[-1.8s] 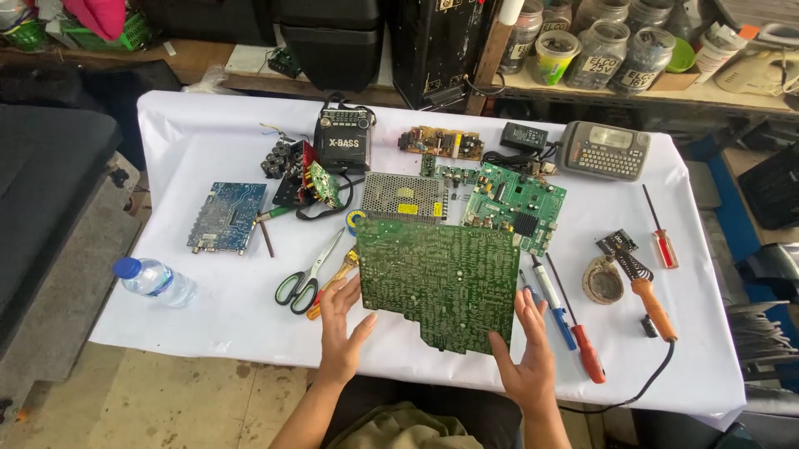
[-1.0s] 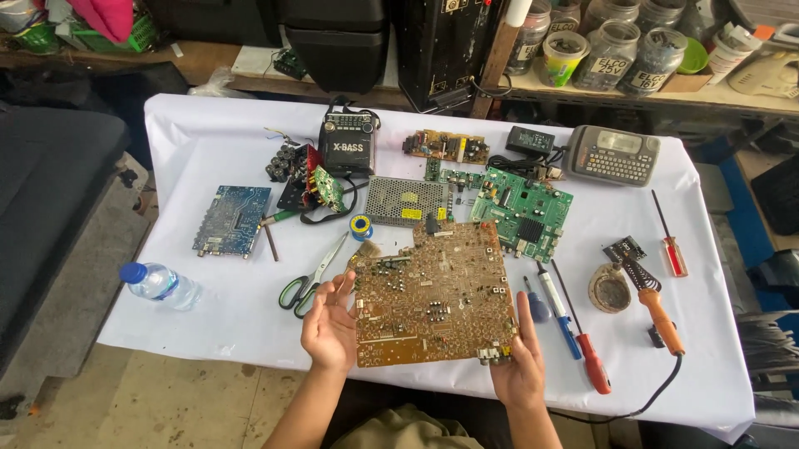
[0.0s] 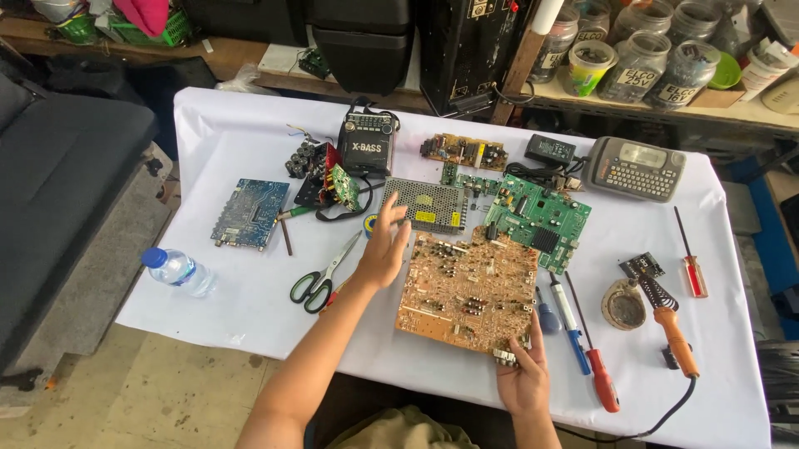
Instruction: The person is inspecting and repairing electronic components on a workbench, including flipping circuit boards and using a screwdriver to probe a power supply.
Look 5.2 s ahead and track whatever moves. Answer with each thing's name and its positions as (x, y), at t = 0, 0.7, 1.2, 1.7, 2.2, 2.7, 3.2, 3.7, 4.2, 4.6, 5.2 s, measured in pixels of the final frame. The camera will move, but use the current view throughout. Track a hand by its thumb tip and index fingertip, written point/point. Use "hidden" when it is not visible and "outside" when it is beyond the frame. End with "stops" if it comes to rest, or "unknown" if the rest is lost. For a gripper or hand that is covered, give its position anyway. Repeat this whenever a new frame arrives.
large brown circuit board with green underside: (468, 293) (475, 290) (489, 286) (483, 278) (450, 227) (434, 207) (430, 213) stops
perforated metal power supply: (426, 205) (426, 202) (439, 176) (356, 267) (396, 353) stops
green circuit board with black heatsink: (538, 221) (538, 221) (538, 221) (538, 221) (538, 221) (538, 221) (538, 221) (538, 221) (540, 224) (560, 229) (560, 232)
left hand: (405, 225)/(396, 194) (426, 236)/(452, 183) (439, 211)/(448, 145) (359, 303)/(358, 226) (390, 390)/(416, 322) (390, 386)/(431, 332) (392, 384)/(434, 324) stops
right hand: (511, 344)/(532, 312) (515, 345)/(537, 313) (519, 343)/(544, 315) (509, 329)/(541, 304) (476, 262)/(508, 238) (464, 232)/(489, 209) (470, 227)/(496, 213) (516, 221)/(524, 207) (550, 218)/(602, 208) (580, 217)/(618, 210) (439, 230)/(443, 203)

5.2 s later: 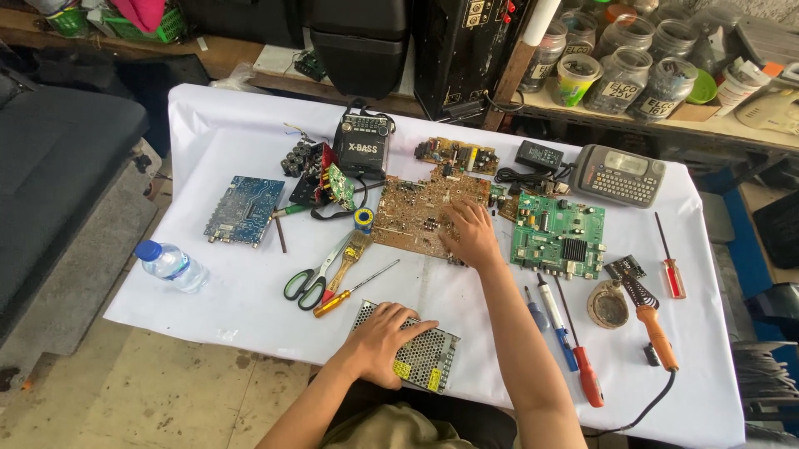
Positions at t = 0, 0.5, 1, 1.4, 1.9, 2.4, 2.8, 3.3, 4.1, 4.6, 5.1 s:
large brown circuit board with green underside: (432, 215) (432, 212) (431, 212) (432, 215) (432, 218) (450, 199) (444, 193) stops
perforated metal power supply: (403, 347) (403, 345) (402, 347) (403, 347) (404, 346) (404, 347) (404, 346) (404, 346) (405, 347) (405, 344) (442, 300)
green circuit board with black heatsink: (558, 234) (558, 234) (558, 234) (558, 234) (558, 234) (558, 234) (558, 234) (560, 234) (541, 232) stops
left hand: (398, 384)/(436, 323) (398, 382)/(436, 322) (399, 383)/(436, 321) (397, 381)/(435, 322) (397, 383)/(437, 321) (399, 383)/(438, 321) (401, 385)/(437, 321) (400, 383)/(438, 321) (401, 383)/(438, 322) (402, 380)/(437, 318) (437, 331)/(471, 280)
right hand: (439, 232)/(444, 205) (427, 249)/(436, 212) (420, 254)/(437, 208) (420, 251)/(446, 222) (453, 212)/(493, 199) (479, 204)/(507, 195) (470, 197)/(503, 187) (518, 223)/(570, 216) (477, 235)/(502, 209) (451, 253)/(461, 232) (481, 297)/(486, 276)

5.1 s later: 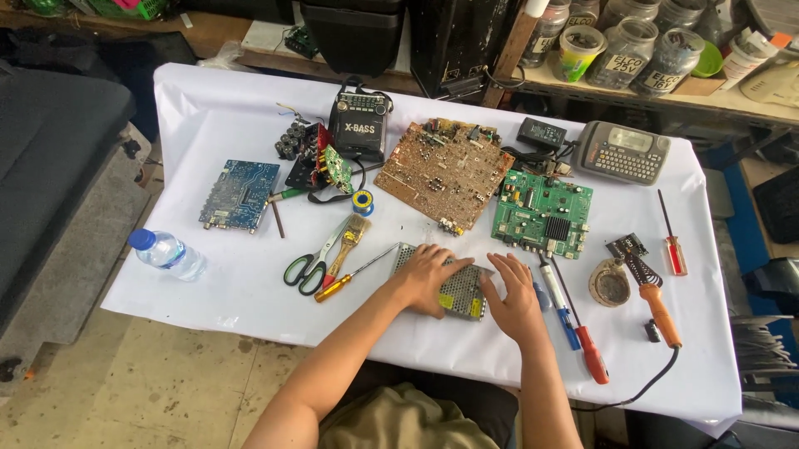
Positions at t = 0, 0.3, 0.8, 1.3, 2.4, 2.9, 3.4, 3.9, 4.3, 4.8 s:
large brown circuit board with green underside: (444, 176) (444, 176) (444, 176) (444, 176) (440, 156) (441, 155) (442, 160) (440, 166) (445, 163) (446, 178)
perforated metal power supply: (442, 282) (452, 261) (449, 256) stops
left hand: (438, 313)/(471, 261) (446, 290)/(454, 226) (430, 278)/(412, 240) (431, 278)/(408, 236) (429, 280)/(408, 239) (418, 262)/(398, 230) (426, 181)/(391, 151) (418, 174)/(387, 162) (408, 175)/(389, 166) (418, 186)/(397, 179)
right hand: (482, 278)/(487, 256) (471, 296)/(487, 266) (455, 304)/(488, 264) (495, 259)/(515, 234) (483, 170)/(501, 154) (488, 260)/(501, 238) (460, 195)/(487, 180) (468, 193)/(493, 186) (475, 200)/(492, 181) (471, 223)/(483, 204)

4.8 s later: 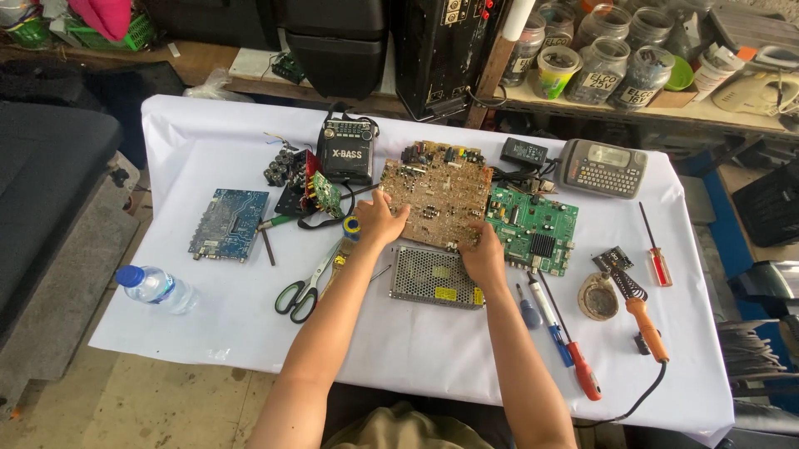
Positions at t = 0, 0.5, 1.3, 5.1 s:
left hand: (408, 209)/(387, 203) (425, 213)/(399, 205) (417, 351)/(419, 329) (411, 342)/(411, 339)
right hand: (462, 244)/(472, 225) (458, 232)/(466, 216) (474, 332)/(471, 312) (600, 424)/(595, 438)

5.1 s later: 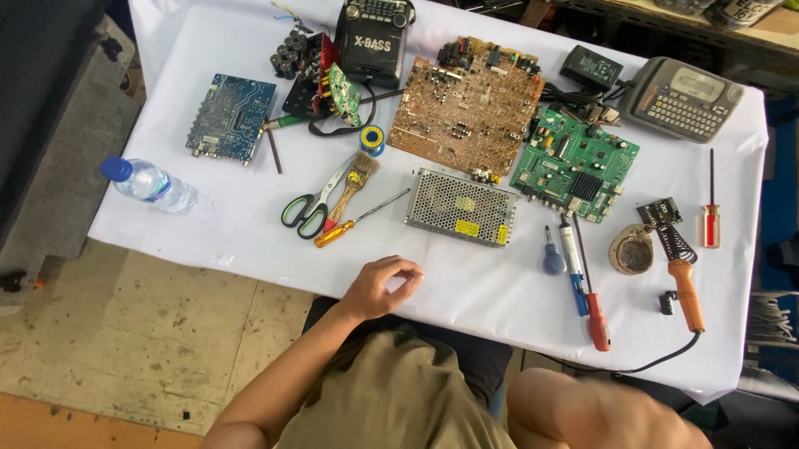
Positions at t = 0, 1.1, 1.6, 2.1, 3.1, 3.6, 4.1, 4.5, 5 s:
right hand: (613, 395)/(604, 407) (450, 280)/(447, 296) (444, 280)/(446, 302) (444, 278)/(443, 299) (501, 250)/(518, 233) (496, 254)/(515, 231) (495, 256)/(514, 231) (497, 256)/(514, 231) (501, 261)/(516, 230)

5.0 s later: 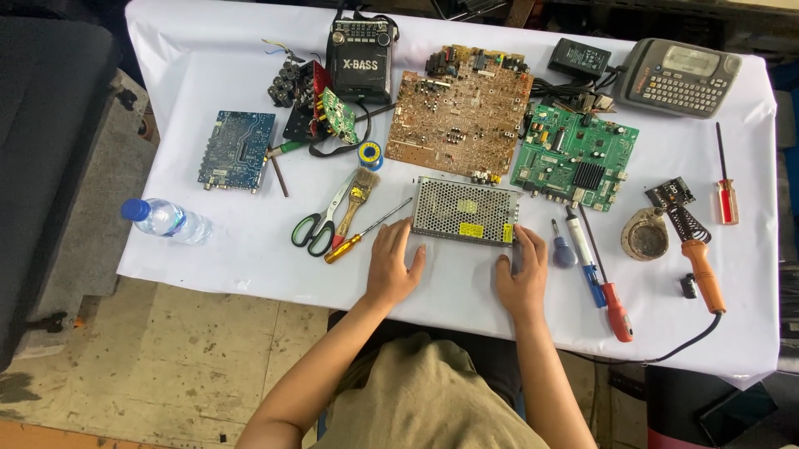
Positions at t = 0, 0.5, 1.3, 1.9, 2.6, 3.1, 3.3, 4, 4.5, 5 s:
stubby blue screwdriver: (562, 248) (562, 248) (562, 248) (562, 248) (562, 248) (562, 248) (562, 248) (580, 231) (541, 227) (541, 230)
left hand: (423, 247)/(414, 219) (431, 256)/(416, 221) (424, 248)/(409, 215) (397, 354)/(405, 340) (388, 314)/(370, 289) (381, 330)/(362, 302) (386, 330)/(364, 300) (441, 261)/(446, 226) (488, 240)/(489, 188) (497, 257)/(501, 183)
right hand: (506, 258)/(517, 226) (498, 263)/(516, 227) (505, 265)/(515, 228) (508, 261)/(516, 227) (507, 261)/(518, 225) (557, 265)/(581, 245) (556, 265)/(580, 249) (608, 230)/(593, 225) (534, 219)/(536, 221) (541, 218)/(539, 221)

